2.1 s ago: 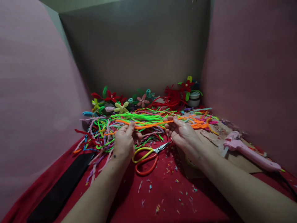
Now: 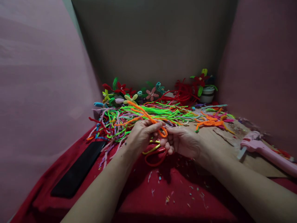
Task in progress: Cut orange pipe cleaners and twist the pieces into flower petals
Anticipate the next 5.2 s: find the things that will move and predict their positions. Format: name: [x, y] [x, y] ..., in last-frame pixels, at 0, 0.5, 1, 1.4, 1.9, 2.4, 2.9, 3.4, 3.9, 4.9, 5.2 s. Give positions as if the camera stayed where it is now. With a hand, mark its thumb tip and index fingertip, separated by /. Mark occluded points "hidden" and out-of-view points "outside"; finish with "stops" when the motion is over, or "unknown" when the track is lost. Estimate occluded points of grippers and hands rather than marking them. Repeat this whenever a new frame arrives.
orange pipe cleaner: [151, 120] [152, 118] [151, 120] [154, 123] [154, 122] [162, 122] [164, 130] [163, 126] [160, 126] [161, 126] [163, 134]
left hand: [162, 124]/[164, 126] [162, 123]/[162, 130] [160, 121]/[156, 129] [157, 119]/[153, 124] [162, 122]/[157, 128] [164, 128]/[163, 131] [162, 135]/[160, 140] [162, 128]/[161, 128] [164, 131]/[161, 137] stops
right hand: [165, 128]/[161, 136] [163, 129]/[164, 140] [159, 133]/[164, 140] [161, 132]/[162, 138] [162, 134]/[163, 141] [166, 132]/[166, 137] [166, 138]/[169, 145] [167, 131]/[164, 136] [166, 137]/[164, 143] [168, 129]/[160, 125] [164, 130]/[163, 134]

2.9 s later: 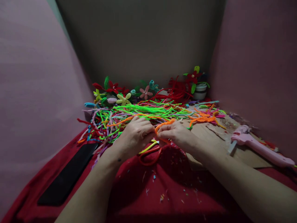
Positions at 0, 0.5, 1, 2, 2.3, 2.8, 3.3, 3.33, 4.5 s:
orange pipe cleaner: [157, 128] [156, 125] [152, 124] [154, 125] [156, 133] [156, 131] [156, 130] [156, 130] [160, 122]
left hand: [155, 134]/[154, 139] [154, 126]/[154, 127] [156, 130]/[154, 135] [156, 132]/[154, 137] [156, 130]/[154, 134] [156, 127]/[155, 131] [156, 125]/[154, 129] [156, 125]/[153, 129] [161, 131]/[161, 136]
right hand: [159, 137]/[162, 143] [160, 130]/[157, 134] [158, 135]/[157, 142] [161, 127]/[152, 124] [158, 129]/[156, 132] [155, 133]/[157, 138] [154, 138]/[156, 141] [154, 139]/[156, 141] [162, 124]/[164, 127]

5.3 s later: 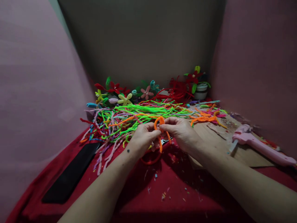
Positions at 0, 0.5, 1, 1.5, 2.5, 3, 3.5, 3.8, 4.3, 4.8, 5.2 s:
orange pipe cleaner: [160, 123] [160, 123] [160, 123] [161, 123] [163, 123] [164, 125] [159, 117] stops
left hand: [164, 133]/[164, 134] [161, 133]/[162, 132] [157, 121]/[155, 123] [161, 127]/[159, 128] [168, 134]/[165, 128] [167, 139]/[164, 135] [158, 123]/[156, 127] [157, 124]/[155, 127] [159, 128]/[158, 127] [160, 129]/[159, 128] [159, 127]/[159, 124]
right hand: [160, 126]/[162, 128] [161, 128]/[160, 127] [163, 127]/[165, 127] [165, 130]/[167, 130] [162, 126]/[163, 127] [163, 120]/[166, 127] [161, 122]/[161, 129] [160, 126]/[160, 129] [161, 123]/[164, 124] stops

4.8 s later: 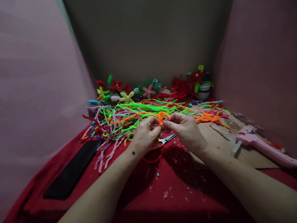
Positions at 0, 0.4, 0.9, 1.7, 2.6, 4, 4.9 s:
orange pipe cleaner: [161, 118] [161, 117] [164, 120] [168, 121] [160, 124] [158, 123] [157, 126]
left hand: [163, 128]/[162, 127] [162, 125]/[162, 123] [165, 127]/[165, 126] [169, 129]/[165, 132] [161, 125]/[162, 121] [159, 122]/[156, 121] [161, 127]/[160, 128]
right hand: [164, 122]/[166, 125] [163, 122]/[162, 130] [165, 116]/[165, 123] [168, 116]/[170, 122] [158, 129]/[158, 139] [160, 128]/[158, 133] [160, 130]/[157, 137]

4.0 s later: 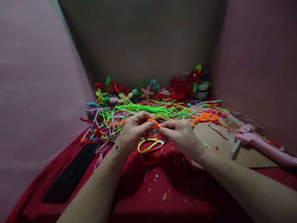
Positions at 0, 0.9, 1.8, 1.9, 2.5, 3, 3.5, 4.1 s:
scissors with red and yellow handles: [152, 149] [152, 149] [152, 149] [152, 149] [147, 131] [152, 129] stops
orange pipe cleaner: [155, 125] [155, 127] [157, 125] [160, 120] [170, 107] [164, 112] [163, 114] [163, 117]
left hand: [156, 123]/[154, 122] [158, 128]/[158, 129] [149, 115]/[149, 121] [151, 124]/[149, 128] [144, 139]/[147, 131] [145, 137]/[148, 127] [140, 135]/[146, 125] [141, 135]/[146, 125]
right hand: [158, 129]/[156, 134] [158, 131]/[155, 138] [162, 129]/[162, 132] [164, 125]/[165, 128] [174, 112]/[173, 115] [173, 116]/[167, 117] [172, 119]/[167, 120] [172, 121]/[169, 124]

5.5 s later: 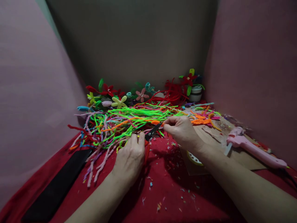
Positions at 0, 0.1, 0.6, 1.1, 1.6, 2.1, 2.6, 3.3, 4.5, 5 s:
scissors with red and yellow handles: [147, 138] [147, 138] [145, 137] [148, 158] [148, 161] stops
orange pipe cleaner: [157, 123] [157, 123] [163, 116] [159, 118] [153, 128] [154, 130] [152, 138] [158, 126] stops
left hand: [137, 145]/[143, 134] [137, 145]/[143, 134] [140, 144]/[142, 133] [152, 144]/[154, 143] [156, 128]/[154, 135] [156, 123]/[153, 127] [154, 130]/[150, 136] [161, 132]/[155, 138] stops
right hand: [165, 127]/[163, 131] [166, 127]/[163, 132] [168, 120]/[167, 123] [162, 125]/[164, 125] [155, 134]/[159, 138] [156, 136]/[159, 139] [152, 139]/[156, 145] [157, 128]/[158, 133] [157, 129]/[157, 129] [157, 128]/[158, 129]

